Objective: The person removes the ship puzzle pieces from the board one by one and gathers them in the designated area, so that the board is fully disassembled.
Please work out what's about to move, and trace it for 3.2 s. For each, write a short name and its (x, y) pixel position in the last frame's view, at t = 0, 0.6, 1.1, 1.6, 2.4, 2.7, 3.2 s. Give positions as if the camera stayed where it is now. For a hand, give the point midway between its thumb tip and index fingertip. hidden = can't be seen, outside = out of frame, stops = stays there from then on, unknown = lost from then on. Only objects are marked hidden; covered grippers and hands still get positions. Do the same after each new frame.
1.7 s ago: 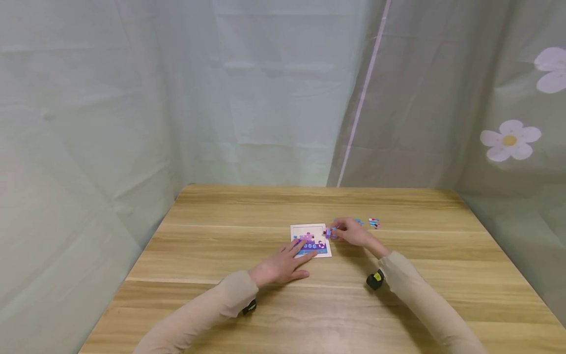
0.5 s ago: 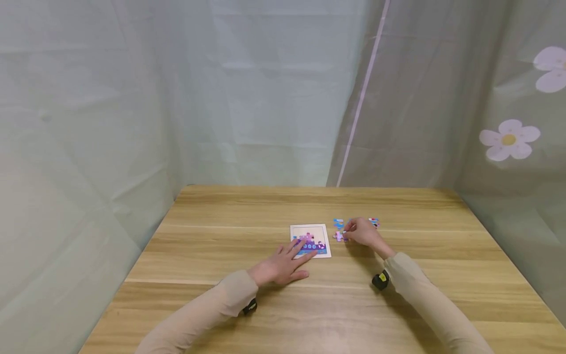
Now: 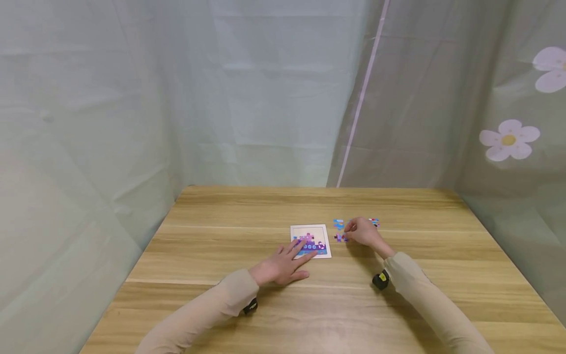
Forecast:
right hand: (336, 235) (328, 229) (317, 229) (307, 232) (300, 240) stops

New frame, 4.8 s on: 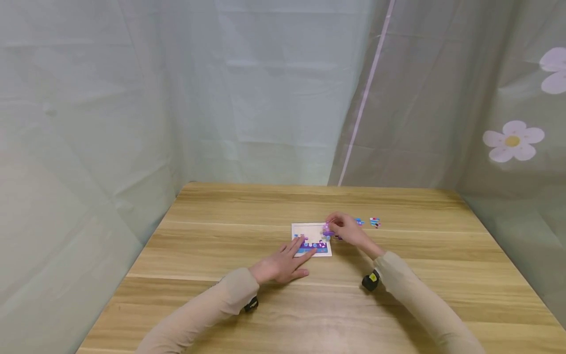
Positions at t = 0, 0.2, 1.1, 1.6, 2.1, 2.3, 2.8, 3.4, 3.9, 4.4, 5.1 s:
pink and purple puzzle piece: (327, 230) (333, 230) (350, 234) (357, 237) stops
right hand: (318, 224) (323, 223) (342, 228) (349, 232) (352, 233) (352, 232) (351, 232) (338, 226) (324, 228) (309, 232) (297, 239)

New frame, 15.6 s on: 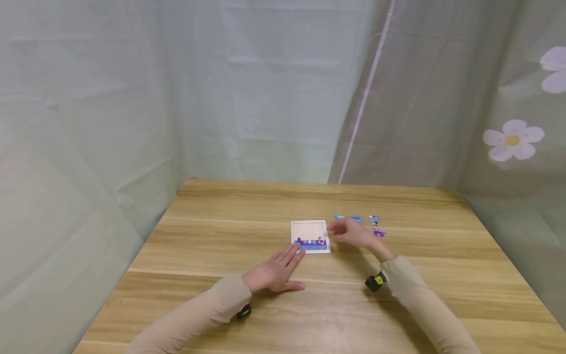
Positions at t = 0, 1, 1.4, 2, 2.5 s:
right hand: (321, 236) (311, 246) stops

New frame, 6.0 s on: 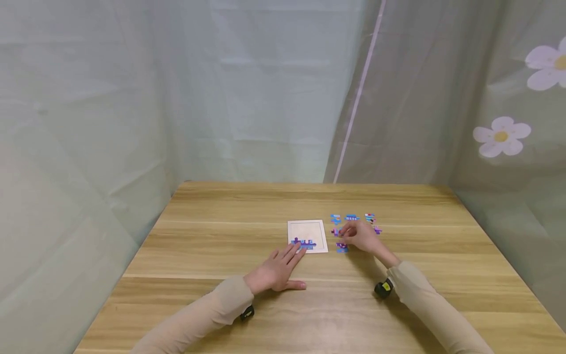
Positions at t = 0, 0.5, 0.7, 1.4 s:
right hand: (332, 239) (325, 237) (322, 238) (311, 241)

